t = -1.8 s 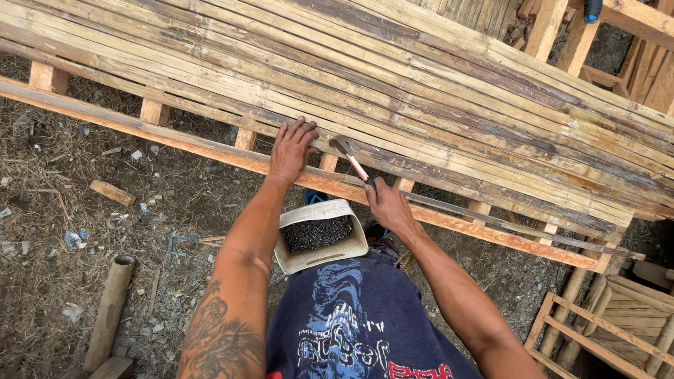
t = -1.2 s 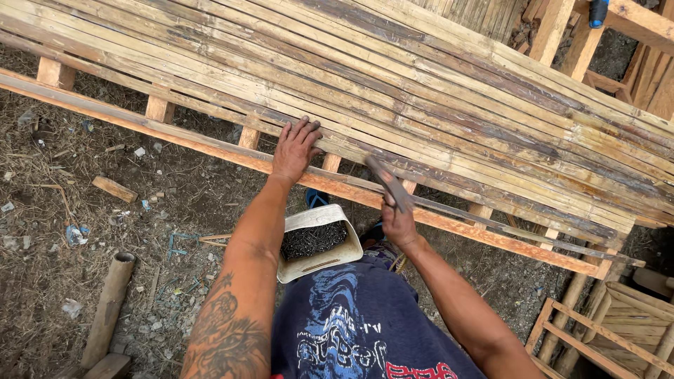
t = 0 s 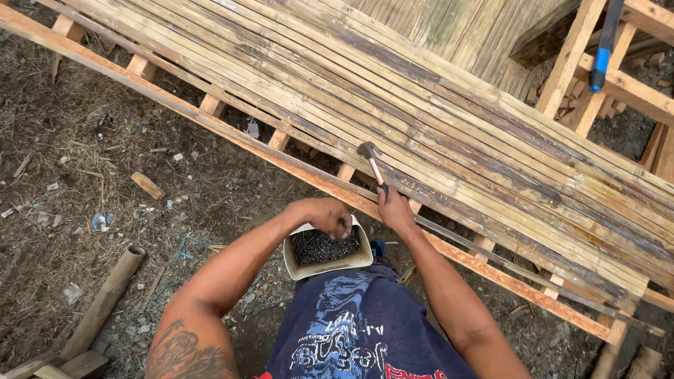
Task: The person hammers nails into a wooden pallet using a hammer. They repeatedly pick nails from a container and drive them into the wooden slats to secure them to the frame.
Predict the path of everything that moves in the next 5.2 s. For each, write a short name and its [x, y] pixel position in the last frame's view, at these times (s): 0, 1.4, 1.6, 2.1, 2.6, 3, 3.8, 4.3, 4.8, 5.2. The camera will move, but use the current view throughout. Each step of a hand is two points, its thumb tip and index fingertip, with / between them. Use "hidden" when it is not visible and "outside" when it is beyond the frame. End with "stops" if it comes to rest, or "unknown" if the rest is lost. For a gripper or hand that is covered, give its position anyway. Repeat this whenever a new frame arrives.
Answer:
claw hammer: [375, 171] [312, 133] [307, 130] [325, 128] [319, 112] [309, 106] [316, 131] [314, 123] [309, 118] [287, 106]
long thin tan bamboo slat: [314, 143] [326, 142] [323, 141] [335, 146] [336, 149] [335, 157] [328, 150] [317, 139] stops
left hand: [338, 236]/[343, 235] [286, 122]/[282, 116] [288, 124]/[284, 118] [261, 90]/[252, 115] [259, 93]/[262, 111] [262, 101]/[257, 120] [269, 109]/[266, 114] [299, 206]/[298, 209] [298, 205]/[302, 208] [237, 95]/[233, 90]
right hand: [379, 190]/[386, 194] [323, 156]/[330, 156] [315, 148]/[320, 145] [335, 151]/[342, 151] [335, 137]/[341, 138] [320, 125]/[319, 121] [329, 142]/[341, 143] [327, 140]/[339, 141] [319, 135]/[330, 137] [297, 124]/[311, 126]

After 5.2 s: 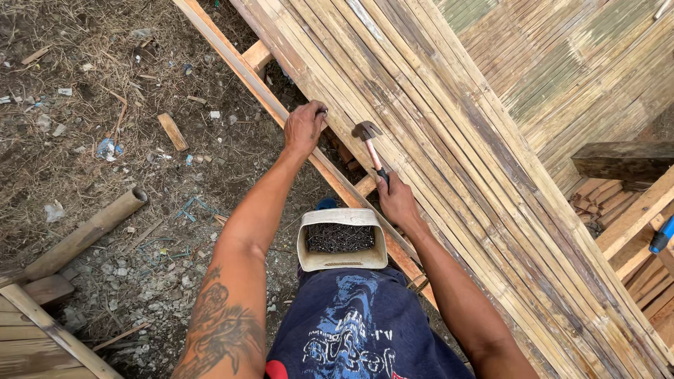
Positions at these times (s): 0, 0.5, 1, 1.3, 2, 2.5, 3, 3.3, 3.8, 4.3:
claw hammer: [373, 153] [356, 117] [369, 112] [364, 97] [359, 135] [455, 283] [491, 356] [495, 349] [468, 330] outside
long thin grey bamboo slat: [400, 241] [400, 241] [400, 241] [400, 241] [400, 241] [349, 221] [393, 263] [392, 275] [402, 268] [432, 293]
left hand: [326, 115]/[324, 109] [323, 113]/[321, 106] [307, 113]/[316, 88] [305, 116]/[313, 89] [303, 109]/[317, 79] [427, 283]/[436, 281] [452, 336]/[470, 335] [450, 333]/[469, 343] [438, 321]/[456, 327] [459, 369]/[477, 369]
right hand: [377, 176]/[385, 181] [364, 148]/[367, 160] [369, 143]/[366, 154] [364, 132]/[365, 143] [364, 163]/[371, 170] [440, 298]/[442, 299] [473, 366]/[486, 366] [475, 364]/[490, 361] [451, 345]/[467, 342] outside

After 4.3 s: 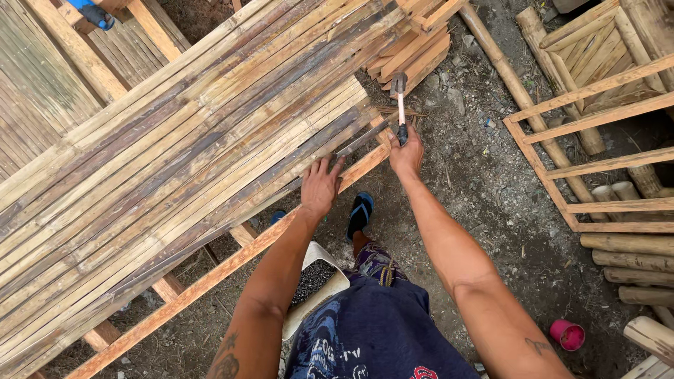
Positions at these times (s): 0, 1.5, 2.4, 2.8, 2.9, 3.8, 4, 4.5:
claw hammer: [401, 107] [389, 86] [382, 94] [387, 106] [397, 132] [397, 143] [388, 139] [404, 112]
long thin grey bamboo slat: [192, 244] [198, 224] [202, 233] [208, 235] [207, 234] [201, 246] [201, 243] [199, 249]
left hand: [339, 179]/[342, 155] [339, 230]/[344, 221] [366, 147]/[366, 140] [363, 124]/[366, 116] [362, 124]/[364, 115] [356, 127]/[359, 116] [354, 133]/[355, 107] [353, 133]/[353, 106]
right hand: [390, 134]/[405, 122] [383, 117]/[390, 111] [377, 123]/[387, 121] [384, 135]/[390, 132] [393, 154]/[400, 153] [405, 163]/[404, 162] [400, 154]/[401, 157] [406, 140]/[405, 144]

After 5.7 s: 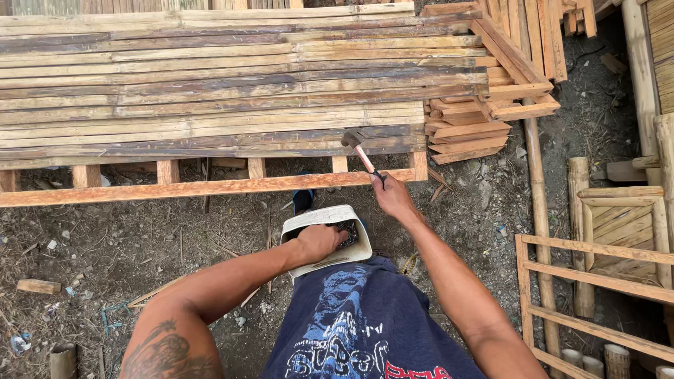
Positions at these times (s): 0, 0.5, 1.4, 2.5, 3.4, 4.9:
claw hammer: [364, 159] [364, 160] [354, 154] [373, 169] [277, 153] [277, 160]
left hand: [337, 242]/[339, 239] [327, 139]/[327, 134] [332, 146]/[333, 140] [343, 248]/[343, 240] [241, 138]/[237, 133] [240, 182]/[241, 165]
right hand: [373, 175]/[378, 180] [374, 174]/[379, 178] [370, 175]/[376, 174] [384, 190]/[390, 194] [291, 168]/[302, 173] [287, 175]/[296, 174]

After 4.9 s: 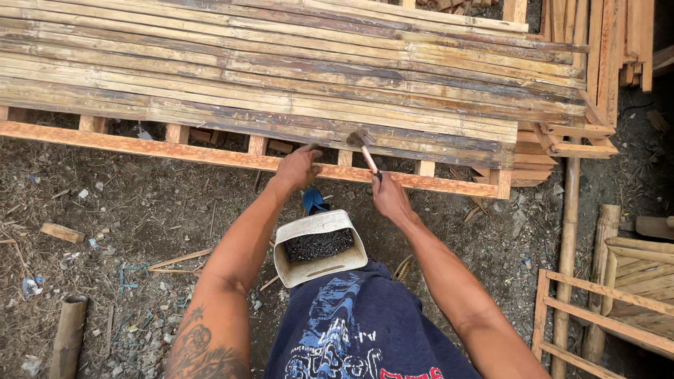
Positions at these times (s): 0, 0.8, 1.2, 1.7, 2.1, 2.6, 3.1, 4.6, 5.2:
claw hammer: [368, 156] [392, 157] [372, 151] [308, 118] [312, 122] [312, 131] [317, 118] [302, 135] [281, 124]
long thin grey bamboo slat: [135, 115] [135, 115] [135, 115] [135, 115] [144, 123] [155, 122] [161, 119] [193, 119] [193, 119]
left hand: [320, 169]/[323, 152] [339, 247]/[337, 242] [340, 245]/[350, 241] [276, 113]/[276, 109] [288, 129]/[287, 125] [292, 127]/[289, 124] [277, 127]/[283, 101] [291, 211]/[294, 210] [231, 135]/[233, 129]
right hand: [375, 173]/[382, 173] [394, 178]/[399, 183] [376, 171]/[384, 175] [321, 144]/[325, 149] [321, 148]/[331, 151] [315, 151]/[324, 153] [323, 145]/[331, 151] [314, 156]/[326, 160] [292, 144]/[305, 147]

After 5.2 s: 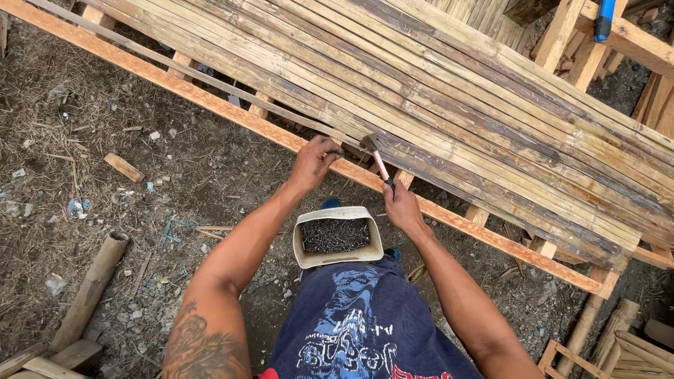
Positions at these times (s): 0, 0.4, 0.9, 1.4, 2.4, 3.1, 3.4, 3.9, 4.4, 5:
claw hammer: [379, 162] [368, 147] [385, 148] [363, 146] [359, 147] [369, 151] [367, 143] [342, 121] [316, 121] [312, 116]
long thin grey bamboo slat: [297, 119] [296, 116] [300, 123] [298, 123] [298, 117] [356, 137] [356, 137] [356, 137] [351, 142] [350, 133]
left hand: [338, 156]/[342, 151] [339, 133]/[337, 127] [324, 134]/[322, 126] [324, 135]/[321, 128] [318, 135]/[322, 125] [357, 244]/[357, 241] [373, 245]/[379, 235] [277, 113]/[275, 107] [294, 111]/[291, 102] [281, 107]/[278, 102]
right hand: [385, 185]/[391, 191] [376, 174]/[382, 179] [385, 173]/[385, 175] [377, 170]/[380, 168] [370, 166]/[376, 163] [379, 172]/[385, 168] [377, 163]/[385, 165] [349, 144]/[359, 149] [327, 139]/[337, 142] [331, 134]/[340, 138]

